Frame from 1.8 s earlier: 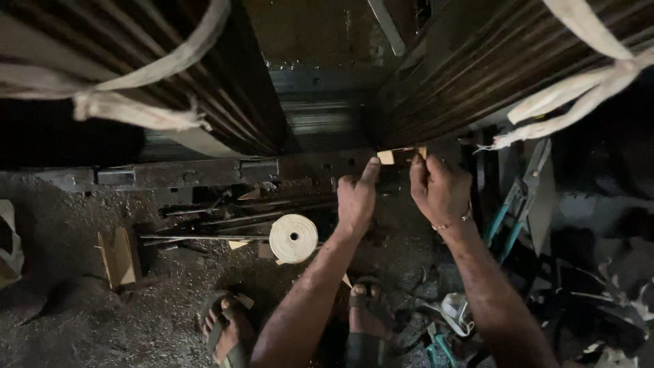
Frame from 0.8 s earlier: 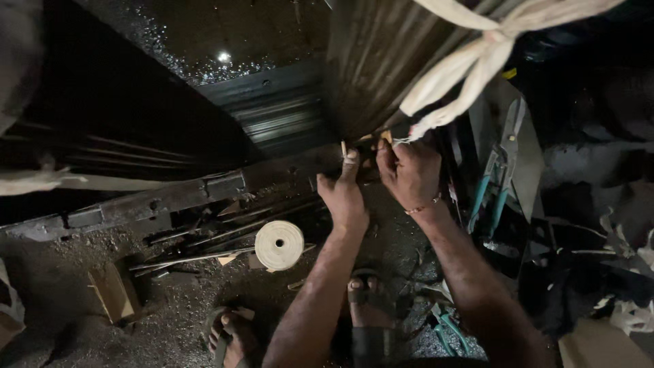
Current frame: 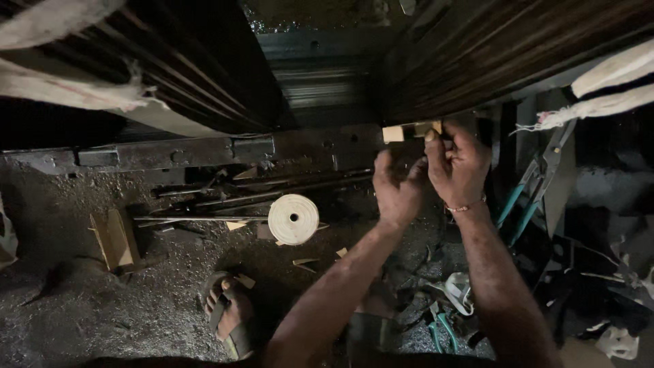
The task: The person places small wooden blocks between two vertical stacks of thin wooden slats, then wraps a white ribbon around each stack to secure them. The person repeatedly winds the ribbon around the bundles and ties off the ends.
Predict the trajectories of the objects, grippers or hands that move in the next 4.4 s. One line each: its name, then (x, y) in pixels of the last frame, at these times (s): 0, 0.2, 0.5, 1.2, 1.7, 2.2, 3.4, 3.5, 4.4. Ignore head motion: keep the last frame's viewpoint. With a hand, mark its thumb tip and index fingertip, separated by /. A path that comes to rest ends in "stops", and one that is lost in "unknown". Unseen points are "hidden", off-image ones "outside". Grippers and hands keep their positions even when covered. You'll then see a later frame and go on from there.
folded tan pressboard piece: (412, 129) (412, 127) (414, 128) (410, 129) (411, 129) (412, 129) (399, 126) stops
left hand: (419, 162)/(407, 150) (423, 159)/(413, 148) (422, 157)/(418, 150) (419, 165)/(413, 157) (409, 169)/(420, 158) (391, 167)/(385, 154) (377, 143)/(388, 139) (376, 141)/(387, 138) (383, 141)/(382, 140)
right hand: (431, 133)/(436, 127) (431, 133)/(439, 118) (438, 130)/(452, 100) (435, 136)/(428, 129) (431, 148)/(422, 128) (413, 137)/(423, 136) (407, 144)/(423, 142) (408, 143)/(423, 141) (407, 136)/(427, 147)

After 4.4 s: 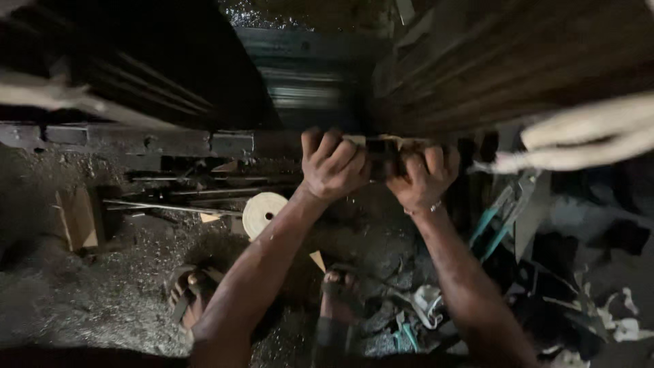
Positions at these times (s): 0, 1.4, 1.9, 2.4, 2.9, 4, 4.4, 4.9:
folded tan pressboard piece: (380, 139) (393, 132) (405, 136) (395, 211) (397, 224) (397, 202) (388, 194) (394, 202)
left hand: (364, 151)/(362, 150) (362, 137)/(364, 122) (360, 133)/(365, 120) (360, 215)/(370, 165) (355, 209)/(362, 196) (367, 222)/(368, 207) (368, 200)/(365, 184) (388, 221)/(378, 196)
right hand: (389, 150)/(407, 163) (419, 131)/(425, 125) (437, 129)/(435, 135) (431, 234)/(429, 220) (420, 240)/(415, 229) (410, 214)/(426, 204) (408, 205)/(416, 209) (397, 207)/(410, 212)

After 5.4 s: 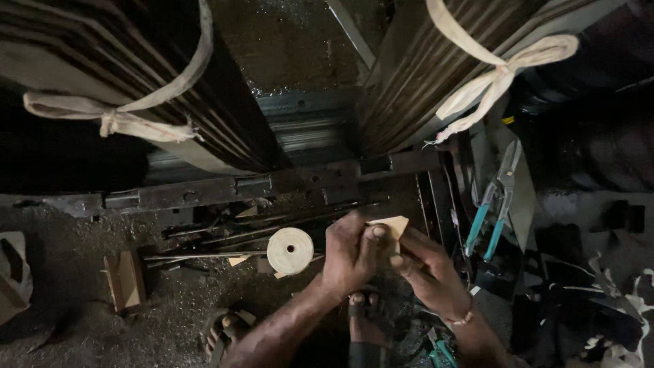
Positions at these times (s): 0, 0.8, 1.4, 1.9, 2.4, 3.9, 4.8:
white cloth tape roll: (290, 250) (290, 250) (290, 250) (290, 250) (290, 250) (290, 250) (331, 238)
folded tan pressboard piece: (389, 231) (389, 238) (387, 210) (382, 161) (380, 171) (373, 164) (373, 164)
left hand: (379, 224)/(376, 225) (376, 241)/(382, 244) (376, 225)/(373, 205) (367, 172)/(362, 161) (364, 179)/(362, 164) (231, 296)/(230, 269) (328, 294)/(306, 214)
right hand: (393, 260)/(380, 234) (398, 253)/(398, 251) (401, 221)/(402, 203) (399, 169)/(402, 157) (395, 182)/(401, 169) (326, 280)/(323, 245) (381, 242)/(357, 227)

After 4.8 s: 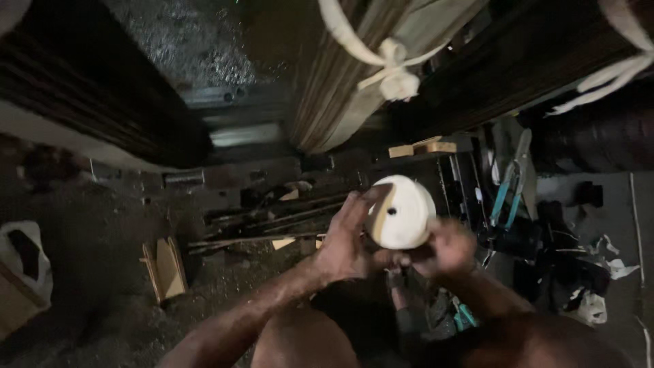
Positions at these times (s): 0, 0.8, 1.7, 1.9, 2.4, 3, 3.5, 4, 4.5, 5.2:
white cloth tape roll: (399, 212) (448, 191) (506, 205) (499, 203) (480, 203) (443, 94) outside (412, 17) (449, 79) (490, 149)
left hand: (403, 260)/(384, 188) (461, 226)/(421, 182) (476, 219)/(479, 191) (466, 193)/(470, 184) (428, 171)/(431, 173) (379, 122)/(367, 114) (367, 70)/(352, 68) (375, 110)/(368, 101) (352, 113)/(343, 106) (357, 138)/(358, 128)
right hand: (435, 215)/(400, 206) (432, 218)/(456, 180) (504, 214)/(499, 180) (493, 209)/(493, 179) (504, 193)/(483, 181) (562, 97)/(579, 64) outside (425, 26)/(411, 4) (501, 79)/(496, 70) (489, 151)/(495, 131)

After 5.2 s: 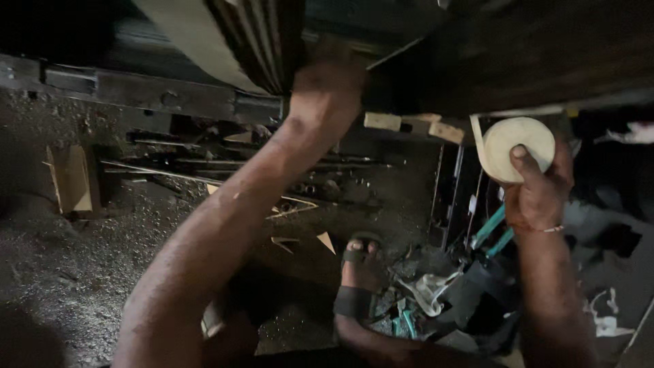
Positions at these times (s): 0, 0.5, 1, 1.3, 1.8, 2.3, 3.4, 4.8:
white cloth tape roll: (517, 149) (487, 168) (459, 175) (458, 173) (445, 185) (428, 194) (419, 190) (384, 194)
left hand: (349, 85)/(353, 71) (339, 112)/(345, 109) (383, 139)/(383, 131) (405, 141)/(403, 133) (412, 139)/(403, 131) (384, 137)/(384, 130) (406, 125)/(404, 119) (395, 123)/(399, 117)
right hand: (514, 151)/(535, 126) (482, 169)/(516, 147) (451, 180)/(488, 158) (448, 178)/(487, 154) (433, 190)/(461, 151) (421, 204)/(441, 165) (415, 204)/(414, 161) (382, 210)/(379, 161)

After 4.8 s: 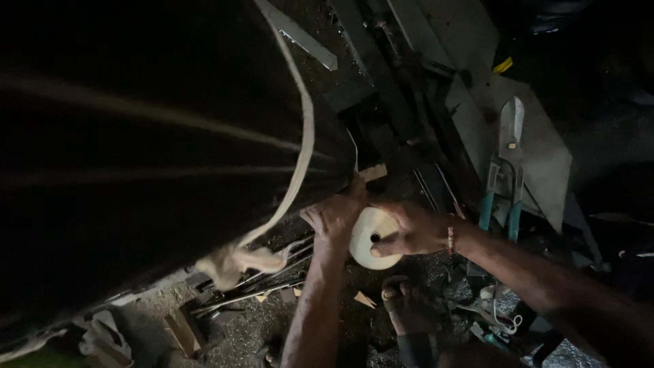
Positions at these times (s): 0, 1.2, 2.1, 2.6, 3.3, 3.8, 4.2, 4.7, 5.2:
white cloth tape roll: (376, 238) (322, 223) (290, 178) (290, 163) (285, 98) (328, 59) (328, 67) (311, 50) (406, 79)
left hand: (348, 178)/(346, 172) (325, 224)/(310, 201) (287, 165)/(250, 161) (262, 132)/(257, 130) (340, 177)/(282, 136) (350, 180)/(305, 122) (353, 175)/(311, 132) (320, 139)/(267, 92) (352, 217)/(330, 183)
right hand: (376, 256)/(361, 209) (319, 237)/(329, 189) (389, 72)/(398, 52) (302, 156)/(264, 153) (305, 100)/(278, 60) (328, 87)/(330, 38) (373, 78)/(389, 31) (344, 69)/(355, 28) (409, 75)/(417, 52)

